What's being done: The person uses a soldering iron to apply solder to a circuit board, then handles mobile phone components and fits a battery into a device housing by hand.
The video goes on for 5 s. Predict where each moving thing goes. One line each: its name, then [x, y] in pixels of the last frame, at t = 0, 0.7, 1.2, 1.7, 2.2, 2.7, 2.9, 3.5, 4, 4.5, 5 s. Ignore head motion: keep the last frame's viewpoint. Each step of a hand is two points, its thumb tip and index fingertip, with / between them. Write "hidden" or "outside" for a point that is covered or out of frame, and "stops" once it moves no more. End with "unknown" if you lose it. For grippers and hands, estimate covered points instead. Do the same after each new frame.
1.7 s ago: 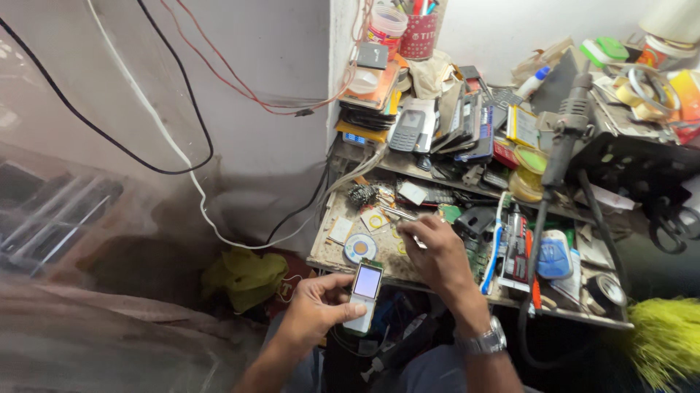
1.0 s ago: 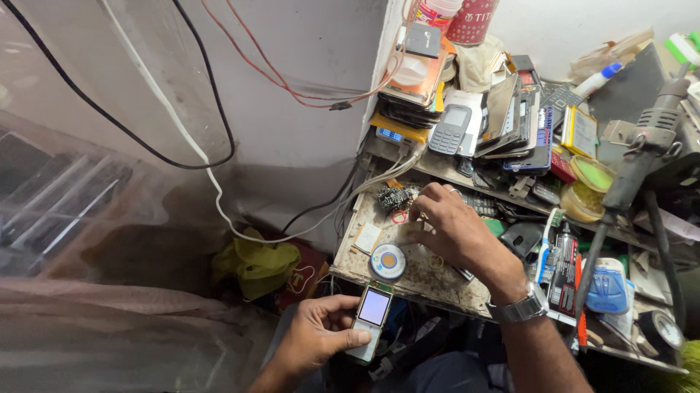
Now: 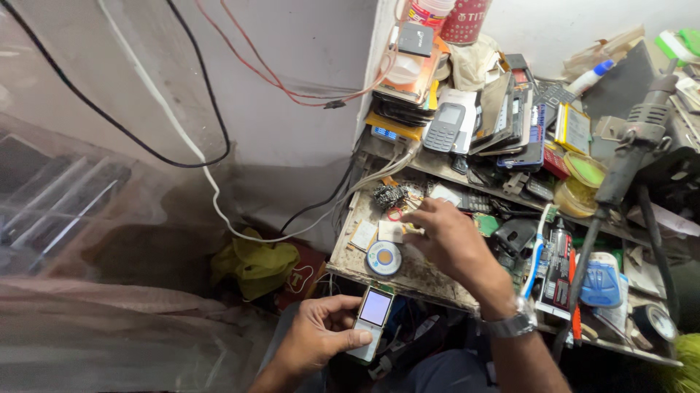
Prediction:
phone circuit board with screen and white keypad: [372, 323] [373, 328] [386, 324] [397, 315] [400, 314] [403, 319] [404, 322] [403, 324] [421, 323] [434, 317] [469, 303]
small off-white display module with flex connector: [392, 231] [377, 257] stops
left hand: [366, 338]/[372, 305] [370, 343]/[373, 309] [382, 340]/[387, 308] [392, 330]/[397, 300] [396, 329]/[399, 300] [398, 334]/[402, 303] [399, 337]/[401, 304] [397, 337]/[403, 305] [419, 337]/[425, 303] [456, 331]/[434, 289] [474, 316]/[461, 281]
right hand: [409, 237]/[407, 218] [391, 242]/[389, 238] [445, 289]/[446, 278] [446, 298]/[448, 288] [450, 306]/[452, 298] [451, 308]/[453, 299] [452, 308]/[452, 299] [454, 307]/[452, 298] [429, 333]/[419, 323] [430, 340]/[431, 319] [470, 314]/[479, 292]

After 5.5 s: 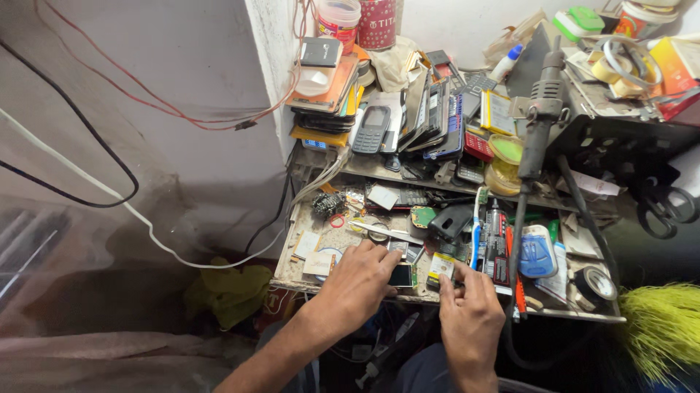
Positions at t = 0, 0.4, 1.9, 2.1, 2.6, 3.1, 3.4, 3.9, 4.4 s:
blue-handled soldering iron: hidden hidden hidden hidden [272, 353] [507, 360] [470, 350] [456, 354] [449, 357]
left hand: [393, 293]/[397, 255] [380, 284]/[383, 250] outside outside [332, 353]/[303, 325] outside [419, 350]/[424, 331] [400, 299]/[407, 281] [404, 295]/[407, 274]
right hand: [443, 278]/[456, 262] [456, 296]/[466, 286] unknown

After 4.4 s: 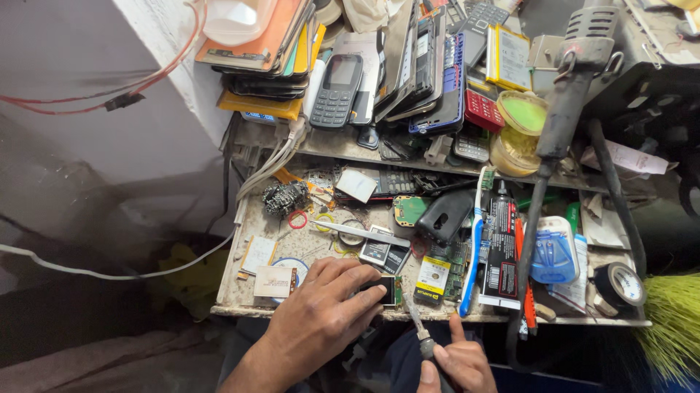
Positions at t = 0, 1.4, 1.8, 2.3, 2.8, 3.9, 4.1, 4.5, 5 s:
phone circuit board with screen and white keypad: [369, 289] [370, 291] [368, 291] [368, 292] [369, 292] [368, 293] [368, 295] [371, 294] [382, 297]
right hand: [431, 355]/[440, 349] [429, 352]/[438, 348] [426, 354]/[432, 347] [426, 353]/[434, 348] [416, 356]/[425, 349] [422, 355]/[432, 347] [421, 356]/[431, 348] [415, 360]/[428, 355] [419, 355]/[406, 350]

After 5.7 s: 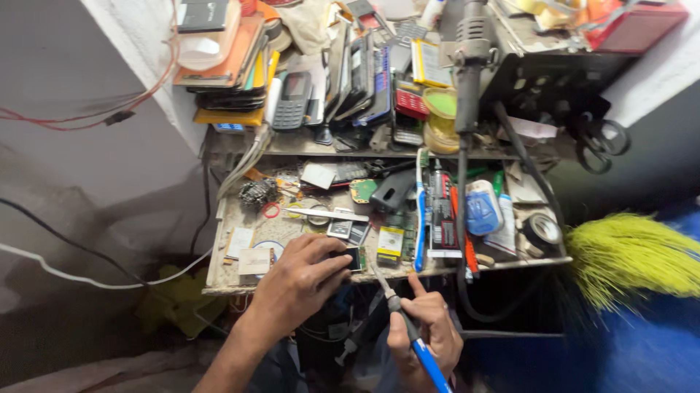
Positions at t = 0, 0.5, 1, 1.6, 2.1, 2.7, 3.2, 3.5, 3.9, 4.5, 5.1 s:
blue-handled soldering iron: [407, 326] [397, 319] stops
right hand: [396, 307]/[405, 301] [386, 306]/[394, 301] stops

